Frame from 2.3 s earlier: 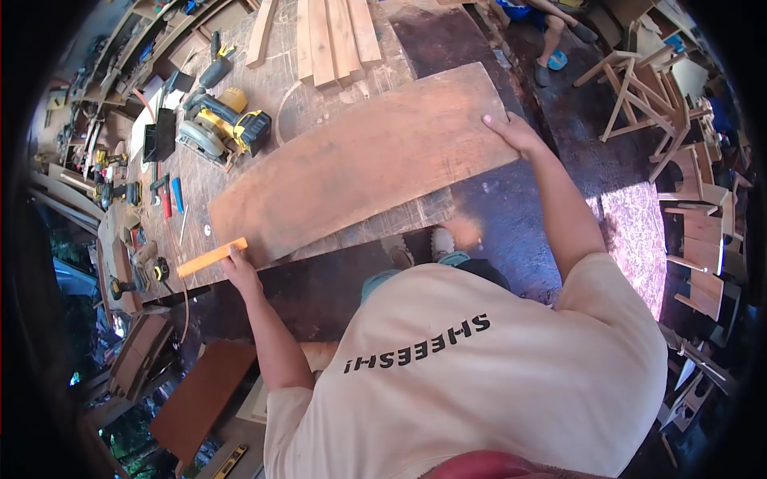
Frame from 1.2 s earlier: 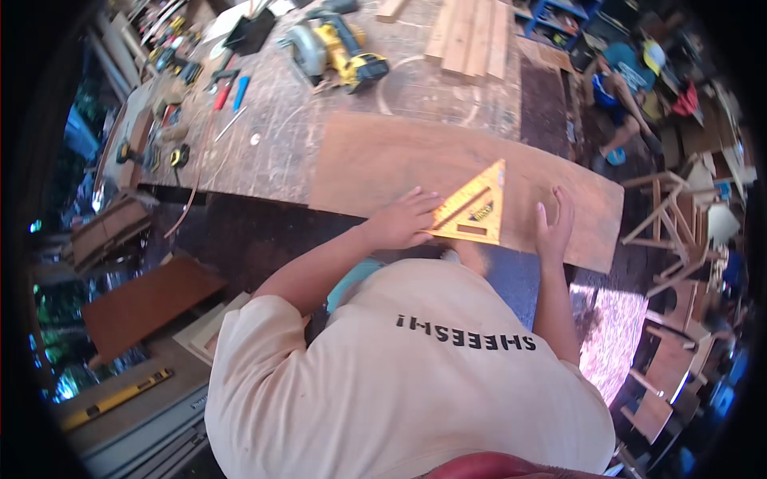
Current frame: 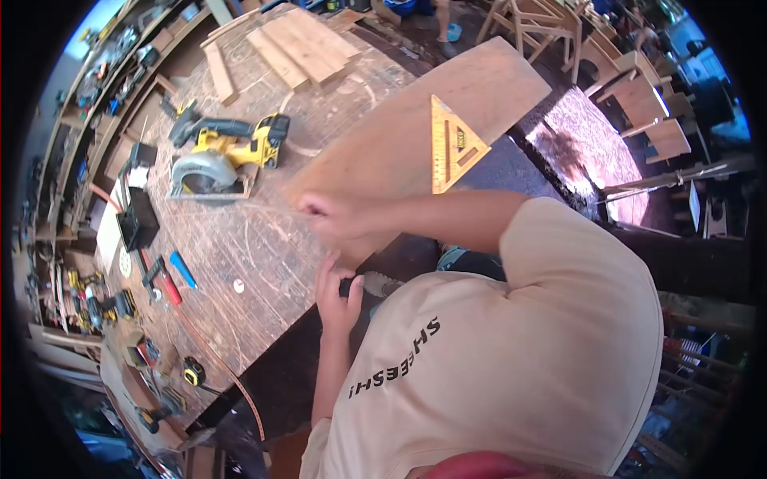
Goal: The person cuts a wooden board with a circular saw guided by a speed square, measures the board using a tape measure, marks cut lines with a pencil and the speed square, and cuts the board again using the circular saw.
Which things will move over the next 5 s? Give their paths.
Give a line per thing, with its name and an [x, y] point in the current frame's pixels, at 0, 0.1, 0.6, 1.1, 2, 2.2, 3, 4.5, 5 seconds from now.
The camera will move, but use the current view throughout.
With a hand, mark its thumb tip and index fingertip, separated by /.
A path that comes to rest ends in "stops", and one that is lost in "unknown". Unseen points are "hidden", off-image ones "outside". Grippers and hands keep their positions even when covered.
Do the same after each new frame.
wide brown wooden board: [425, 138] [425, 138] [425, 138] [425, 138] [425, 138] [425, 138] [425, 138] [426, 130] [432, 119]
yellow speed square: [453, 144] [453, 144] [460, 136] [456, 137] [458, 135] [458, 136] [459, 136] [439, 152] [455, 129]
pale pencil: [273, 207] [388, 145] [479, 136] [470, 143] [475, 142] [476, 141] [501, 100] [520, 122] [527, 102]
left hand: [358, 275]/[350, 273] [401, 233]/[390, 217] [466, 172]/[451, 126] unknown
right hand: [311, 221]/[311, 216] [415, 163]/[409, 161] [484, 146]/[478, 157] [478, 150]/[474, 162] [482, 150]/[477, 160] [482, 149]/[476, 160] [496, 102]/[491, 116] [512, 100]/[501, 102] [518, 86]/[510, 86]

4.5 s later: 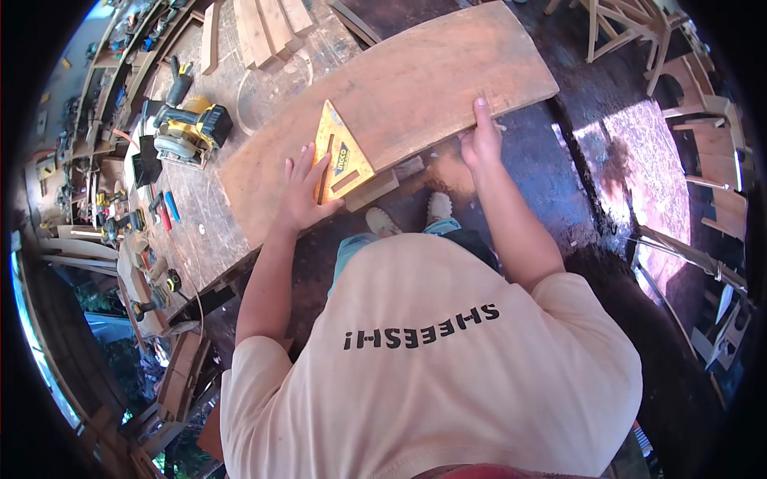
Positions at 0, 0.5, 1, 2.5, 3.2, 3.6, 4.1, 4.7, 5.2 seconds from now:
wide brown wooden board: [383, 110] [391, 99] [392, 83] [337, 101] [337, 101] [337, 101] [389, 94] [396, 94] [396, 94]
yellow speed square: [339, 157] [364, 131] [363, 109] [321, 133] [306, 120] [309, 126] [337, 107] [294, 118] [197, 213]
pale pencil: [494, 126] [516, 100] hidden [346, 140] [226, 185] stops
left hand: [340, 200]/[328, 151] [362, 172]/[352, 125] [356, 149]/[349, 104] [319, 179]/[308, 134] [306, 167]/[316, 136] [314, 171]/[310, 133] [323, 140]/[313, 107] [342, 161]/[337, 112] [233, 271]/[218, 258]
right hand: [478, 96]/[473, 93] [500, 76]/[497, 73] [496, 61]/[495, 58] [310, 126]/[304, 112] [210, 163]/[211, 152] [389, 83]/[403, 83] [527, 91]/[510, 101] [270, 33]/[274, 31] [170, 127]/[179, 125]

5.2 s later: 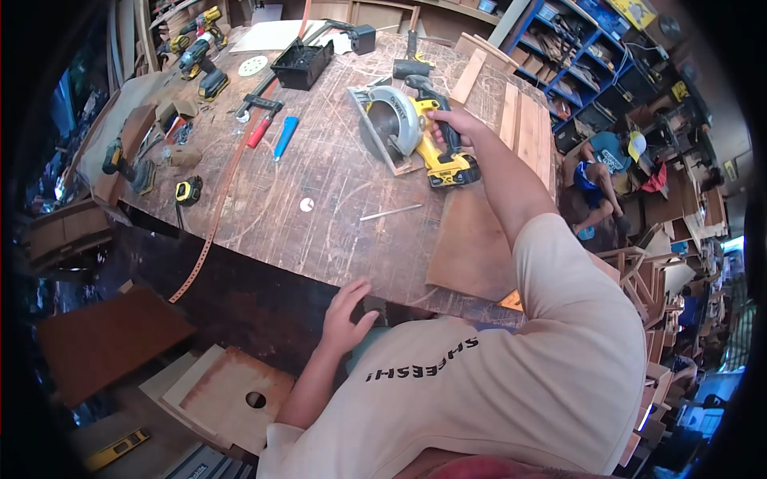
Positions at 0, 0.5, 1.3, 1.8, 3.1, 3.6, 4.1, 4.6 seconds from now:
yellow speed square: [513, 301] [513, 301] [567, 306] [559, 300] stops
yellow DeWalt circular saw: [413, 129] [528, 156] [577, 369] [573, 363] [572, 356] stops
left hand: [378, 316]/[373, 289] [440, 295]/[447, 268] [530, 316]/[541, 286] stops
right hand: [427, 111]/[430, 119] [567, 158]/[569, 155] [590, 387]/[591, 378] [590, 375]/[589, 374] [588, 362]/[586, 360] stops

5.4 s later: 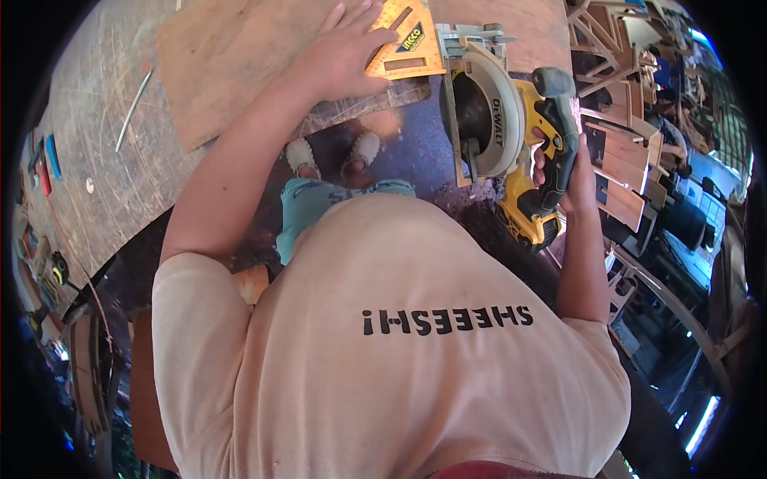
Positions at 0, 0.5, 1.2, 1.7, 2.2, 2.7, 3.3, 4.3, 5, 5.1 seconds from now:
yellow DeWalt circular saw: [508, 129] [510, 130] [509, 131] [512, 130] [512, 133] [512, 132] [513, 128] [507, 111] [509, 100] [509, 99]
right hand: [583, 130]/[534, 126] [579, 126]/[530, 130] [579, 129]/[531, 132] [577, 127]/[532, 129] [576, 129]/[534, 142] [576, 130]/[538, 146] [575, 129]/[542, 143] [580, 104]/[544, 123] [580, 92]/[545, 109] [581, 92]/[545, 108]

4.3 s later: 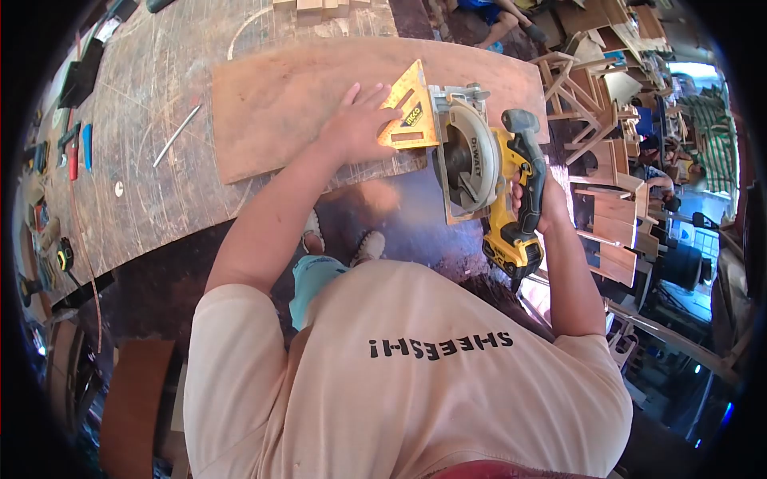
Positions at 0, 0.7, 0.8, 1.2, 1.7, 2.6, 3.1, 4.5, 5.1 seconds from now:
yellow speed square: [411, 115] [412, 115] [412, 115] [413, 117] [413, 119] [415, 121] [415, 124] [414, 130] [417, 116]
yellow DeWalt circular saw: [487, 170] [487, 160] [487, 159] [488, 155] [487, 145] [488, 126] [488, 114] [489, 86] [478, 48]
right hand: [546, 155]/[516, 175] [544, 144]/[516, 164] [544, 144]/[516, 162] [545, 138]/[516, 158] [545, 130]/[516, 149] [547, 109]/[516, 124] [544, 95]/[515, 111] [544, 64]/[517, 79] [531, 25]/[505, 37]

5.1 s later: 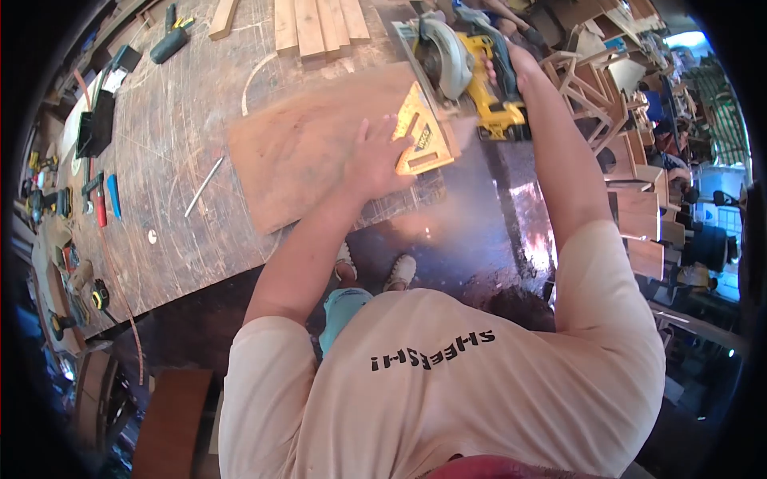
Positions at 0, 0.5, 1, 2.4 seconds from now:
yellow speed square: [421, 138] [426, 137] [425, 138] [141, 261]
yellow DeWalt circular saw: [461, 68] [496, 94] [512, 280] [378, 79]
left hand: [408, 176]/[411, 137] [410, 175]/[415, 138] [411, 174]/[414, 134] [162, 262]/[139, 258]
right hand: [501, 35]/[481, 52] [545, 67]/[518, 79] [519, 260]/[515, 274] [444, 85]/[442, 71]

